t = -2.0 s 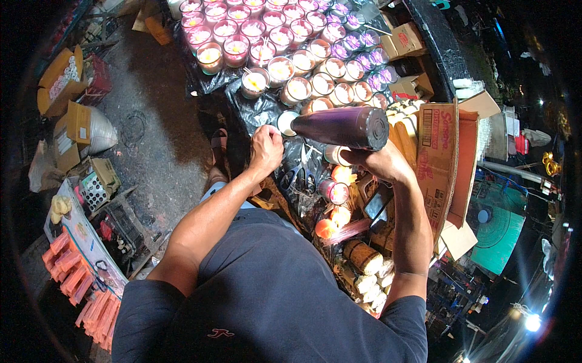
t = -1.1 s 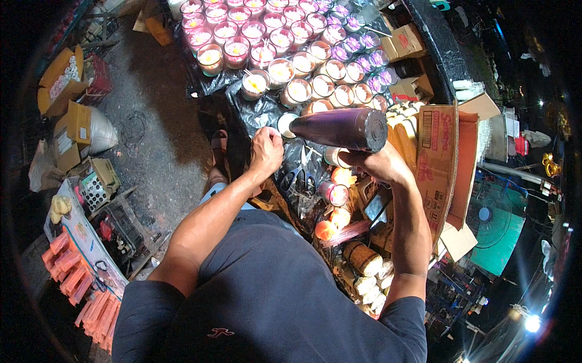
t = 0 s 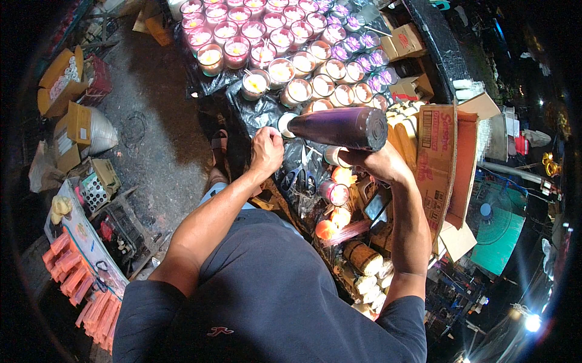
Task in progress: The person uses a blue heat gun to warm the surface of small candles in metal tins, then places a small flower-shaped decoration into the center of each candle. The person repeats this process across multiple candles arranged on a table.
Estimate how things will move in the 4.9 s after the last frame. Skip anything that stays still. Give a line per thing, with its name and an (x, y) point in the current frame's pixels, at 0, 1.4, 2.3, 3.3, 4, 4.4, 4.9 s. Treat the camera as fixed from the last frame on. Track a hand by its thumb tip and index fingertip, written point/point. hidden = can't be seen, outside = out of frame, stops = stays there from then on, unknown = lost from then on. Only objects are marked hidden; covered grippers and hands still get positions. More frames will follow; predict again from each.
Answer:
blue heat gun: (342, 128) (343, 131) (344, 137) (361, 113) (355, 104) (352, 104) (355, 108)
left hand: (276, 133)/(274, 134) (275, 134)/(274, 134) (276, 135)/(275, 137) (273, 134)/(272, 136) (272, 135)/(270, 136) (272, 136)/(267, 127) (267, 128)/(263, 127)
right hand: (341, 156)/(343, 144) (341, 162)/(341, 136) (341, 165)/(342, 140) (364, 145)/(377, 118) (347, 130)/(368, 113) (348, 134)/(369, 119) (365, 201)/(367, 196)

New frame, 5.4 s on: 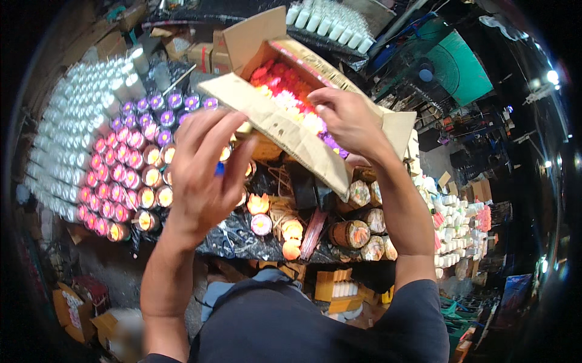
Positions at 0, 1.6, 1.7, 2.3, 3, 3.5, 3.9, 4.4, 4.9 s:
orange wax flower decoration: hidden (237, 255) (232, 260) (200, 249) (201, 238) (203, 231) (209, 224) (213, 231) (205, 221)
left hand: (246, 146)/(241, 119) (236, 261)/(236, 250) (229, 267)/(229, 259) (179, 249)/(177, 242) (176, 238)/(176, 228) (187, 231)/(183, 223) stops
right hand: (323, 109)/(314, 103) (243, 260)/(240, 255) (234, 265)/(232, 261) (188, 249)/(196, 246) (189, 238)/(189, 234) (193, 226)/(195, 218) (197, 223)/(200, 216) (215, 220)/(213, 213) (207, 225)/(211, 215)

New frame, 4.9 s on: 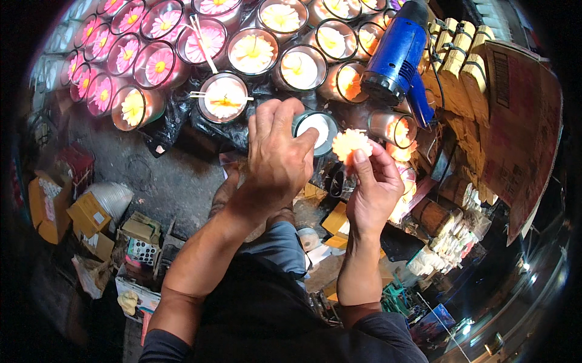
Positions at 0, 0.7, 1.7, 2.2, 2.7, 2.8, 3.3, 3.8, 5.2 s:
orange wax flower decoration: (351, 146) (336, 137) (317, 136) (318, 137) (318, 138) (316, 138) (314, 131) (303, 129) (307, 129)
left hand: (308, 144)/(313, 135) (318, 150)/(311, 137) (298, 143)/(305, 131) (321, 143)/(319, 134) (304, 132)/(313, 128) (302, 131)/(312, 127) (305, 136)/(316, 126) (295, 141)/(305, 127) (301, 157)/(300, 128)
right hand: (356, 155)/(365, 142) (331, 155)/(346, 147) (319, 157)/(323, 149) (317, 170)/(321, 147) (323, 148)/(329, 139) (318, 145)/(324, 133) (312, 140)/(310, 132) (306, 137)/(309, 129) (305, 135)/(309, 130)

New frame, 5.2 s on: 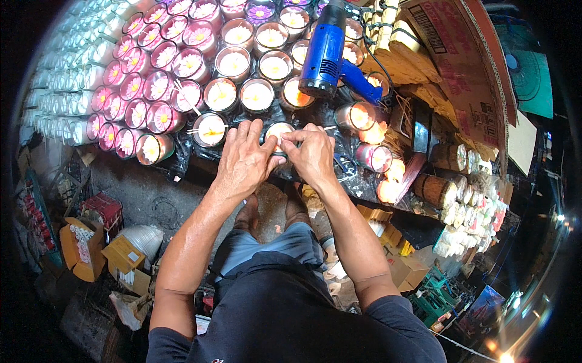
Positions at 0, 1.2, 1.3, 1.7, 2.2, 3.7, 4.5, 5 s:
right hand: (282, 144)/(285, 139) (283, 162)/(289, 143) (282, 161)/(288, 142) (284, 160)/(289, 138) (282, 159)/(289, 136) (287, 152)/(288, 133) stops

